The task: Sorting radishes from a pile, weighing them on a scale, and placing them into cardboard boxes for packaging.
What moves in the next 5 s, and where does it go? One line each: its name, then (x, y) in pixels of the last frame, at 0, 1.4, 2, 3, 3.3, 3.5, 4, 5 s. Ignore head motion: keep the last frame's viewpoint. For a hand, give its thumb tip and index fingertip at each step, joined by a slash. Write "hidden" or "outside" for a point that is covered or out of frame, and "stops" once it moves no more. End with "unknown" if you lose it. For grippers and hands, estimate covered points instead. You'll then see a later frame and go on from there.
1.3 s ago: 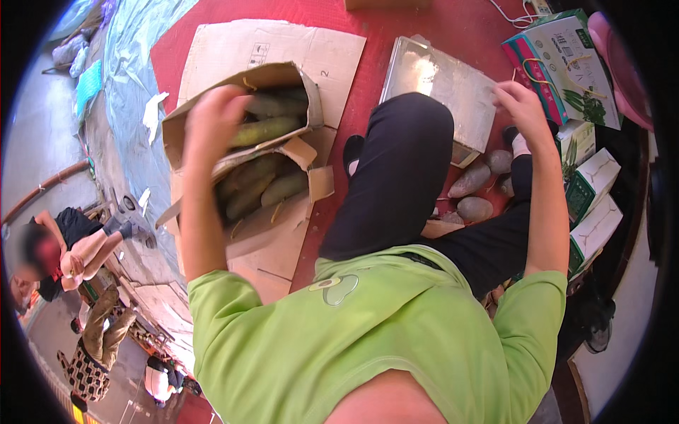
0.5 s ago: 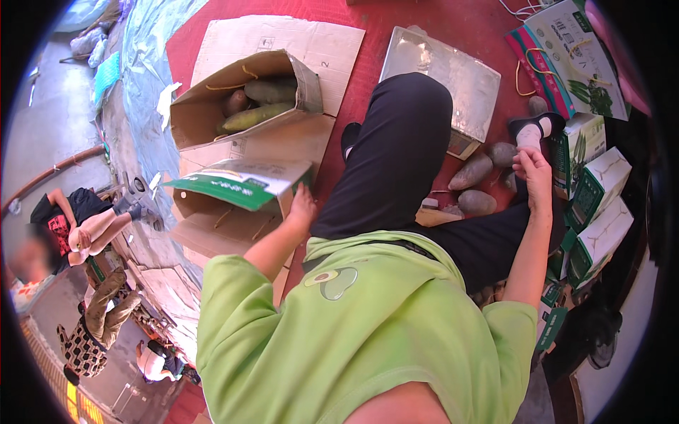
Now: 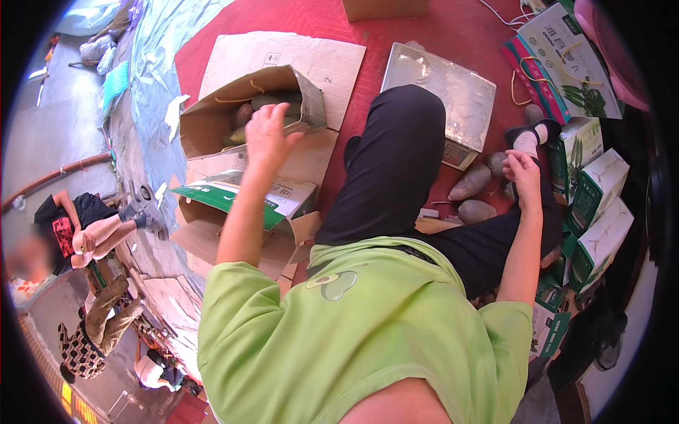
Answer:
green and white gift box with rope handles: (601, 245) (601, 245) (601, 245) (601, 245) (604, 247) (612, 258) (618, 287) (497, 70)
left hand: (295, 132)/(286, 106) (342, 96)/(349, 90) (416, 129)/(421, 125) (405, 123)/(406, 121) (409, 125)/(411, 123) (417, 126)/(419, 125) (422, 127)/(427, 125) (419, 123)/(426, 118)
right hand: (511, 155)/(507, 152) (551, 152)/(549, 147) (560, 265)/(561, 263) (571, 276)/(565, 282) (583, 281)/(576, 283) (600, 281)/(591, 296) unknown

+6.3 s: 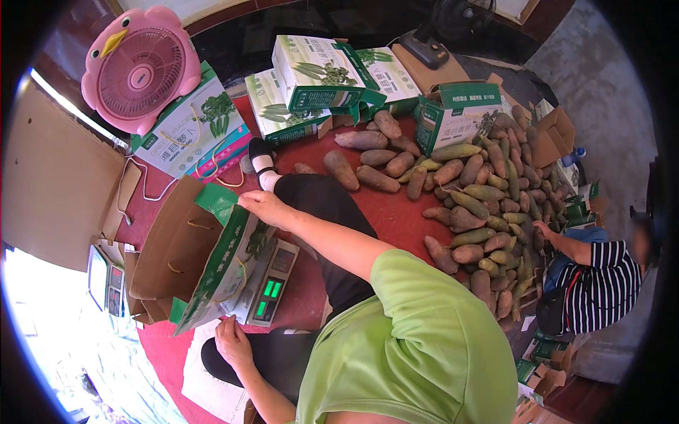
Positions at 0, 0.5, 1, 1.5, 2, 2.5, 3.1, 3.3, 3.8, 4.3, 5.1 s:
green and white gift box with rope handles: (207, 254) (203, 255) (201, 253) (203, 251) (200, 243) (202, 256) (204, 261) (200, 262) (185, 268) (189, 262) (195, 268)
left hand: (235, 323)/(233, 318) (237, 326)/(234, 320) (247, 403)/(288, 417) outside (209, 309)/(185, 291) (186, 327)/(176, 315) (187, 326)/(182, 322) (187, 327)/(183, 323) (180, 330)/(174, 327) (181, 327)/(173, 323) (183, 332)/(176, 331)
right hand: (240, 200)/(237, 205) (239, 204)/(239, 204) (255, 189)/(250, 189) (253, 190)/(248, 192) (249, 197)/(247, 198) (237, 201)/(238, 203) (355, 176)/(352, 172) (410, 223)/(412, 221) (432, 281)/(434, 277) (428, 259)/(431, 251) (428, 252)/(430, 244)

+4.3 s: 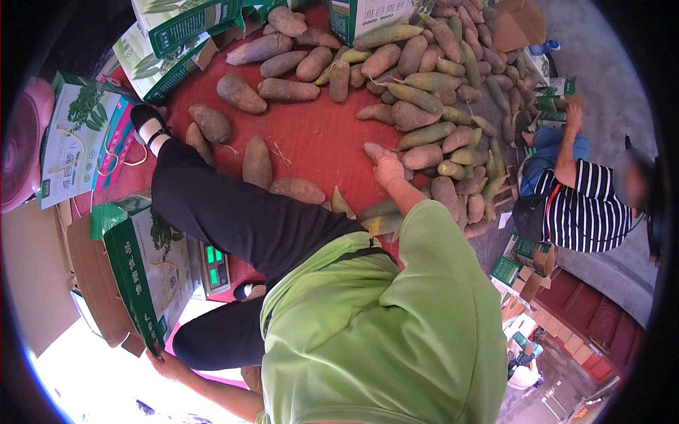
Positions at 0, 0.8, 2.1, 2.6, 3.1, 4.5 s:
green and white gift box with rope handles: (133, 270) (138, 273) (133, 303) (129, 294) (135, 280) (145, 284)
long brownish radish: (381, 156) (370, 158) (74, 327) hidden hidden hidden
left hand: (153, 345)/(148, 343) (158, 347)/(154, 348) (173, 351)/(167, 348) (174, 352)/(168, 349) (174, 351)/(168, 348) (163, 371)/(160, 357)
right hand: (374, 169)/(376, 158) (373, 159)/(374, 149) (72, 297)/(45, 288) (145, 310)/(136, 304) (124, 163)/(121, 155) (344, 80)/(340, 59)

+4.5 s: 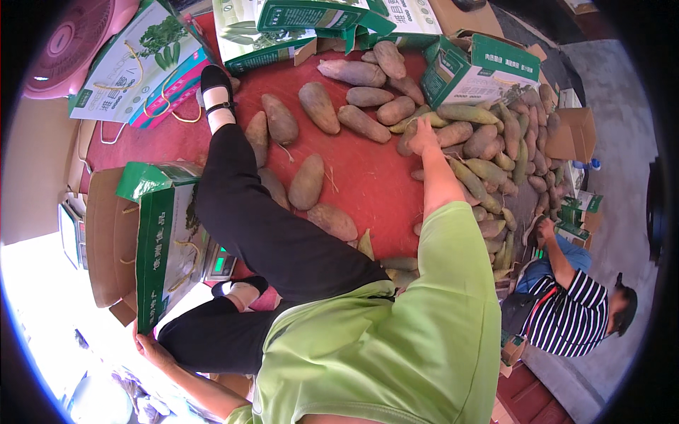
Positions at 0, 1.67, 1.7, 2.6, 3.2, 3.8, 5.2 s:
green and white gift box with rope handles: (149, 244) (134, 267) (134, 265) (152, 243) (154, 249) (153, 244) (128, 277)
short brownish-green radish: (410, 138) (117, 244) (121, 245) hidden hidden hidden (161, 294)
thick brownish radish: (364, 123) (364, 123) (364, 123) (364, 123) (357, 121) (363, 131) (290, 104)
left hand: (136, 336)/(136, 321) (161, 330)/(156, 324) (161, 330)/(157, 323) (150, 329)/(141, 321) (143, 344)/(139, 329) (139, 347)/(137, 329) (158, 336)/(153, 330)
right hand: (416, 138)/(420, 117) (116, 232)/(100, 214) (118, 242)/(103, 225) (362, 191)/(365, 186) (361, 137)/(367, 120) (369, 137)/(380, 119) (294, 114)/(296, 69)

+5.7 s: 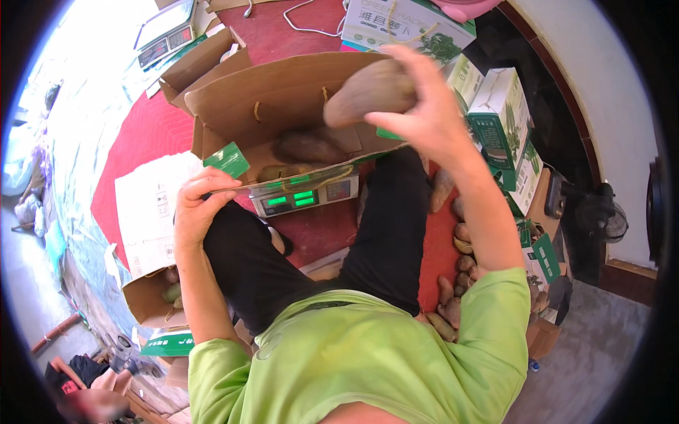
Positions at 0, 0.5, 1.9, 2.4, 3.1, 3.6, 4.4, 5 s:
green and white gift box with rope handles: (292, 125) (301, 120) (275, 121) (269, 124) (268, 124) (263, 126) (290, 118) (299, 116)
thick brownish radish: (371, 92) (344, 131) stops
gray-brown oval radish: (465, 211) (465, 211) (465, 211) (465, 210) (457, 215) (457, 217) (418, 243) (479, 170)
left hand: (234, 196)/(237, 185) (231, 192)/(232, 183) (164, 168)/(169, 166) (142, 166)/(167, 159) (146, 157)/(173, 155) (143, 157)/(173, 162) (170, 173)/(189, 179) (234, 194)/(235, 182)
right hand: (379, 113)/(390, 54) (380, 101)/(382, 84) (393, 252)/(395, 250) (448, 219)/(456, 209) (432, 251)/(444, 241) (454, 209)/(448, 219) (408, 251)/(419, 255) (488, 189)/(491, 179)

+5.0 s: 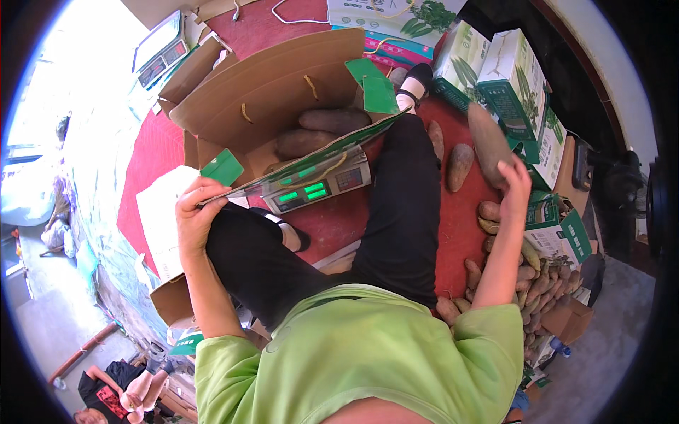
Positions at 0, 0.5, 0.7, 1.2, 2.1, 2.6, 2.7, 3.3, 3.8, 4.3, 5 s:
green and white gift box with rope handles: (278, 114) (275, 117) (282, 118) (284, 121) (252, 115) (246, 112) (249, 112) (269, 118) (290, 119) (283, 122) (280, 123)
gray-brown oval radish: (490, 143) (309, 89) (284, 132) hidden hidden hidden hidden hidden hidden hidden hidden
slender green radish: (498, 290) (498, 290) (498, 290) (498, 290) (498, 290) (496, 294) (494, 295) (475, 274) (490, 227) (506, 82) (354, 129)
left hand: (226, 202)/(225, 191) (215, 197)/(215, 189) (211, 193)/(212, 184) (198, 183)/(201, 177) (158, 175)/(170, 166) (151, 171)/(164, 168) (153, 171)/(166, 166) (175, 182)/(185, 179) (211, 198)/(216, 192) (216, 201)/(221, 194) (193, 188)/(201, 185)
right hand: (502, 164)/(506, 152) (321, 106)/(336, 76) (299, 113)/(304, 97) (436, 203)/(437, 197) (473, 263)/(489, 261) (487, 265)/(489, 261) (486, 265)/(486, 263) (451, 259)/(451, 256) (517, 228)/(517, 221) (605, 69)/(592, 44) (408, 89)/(402, 78)

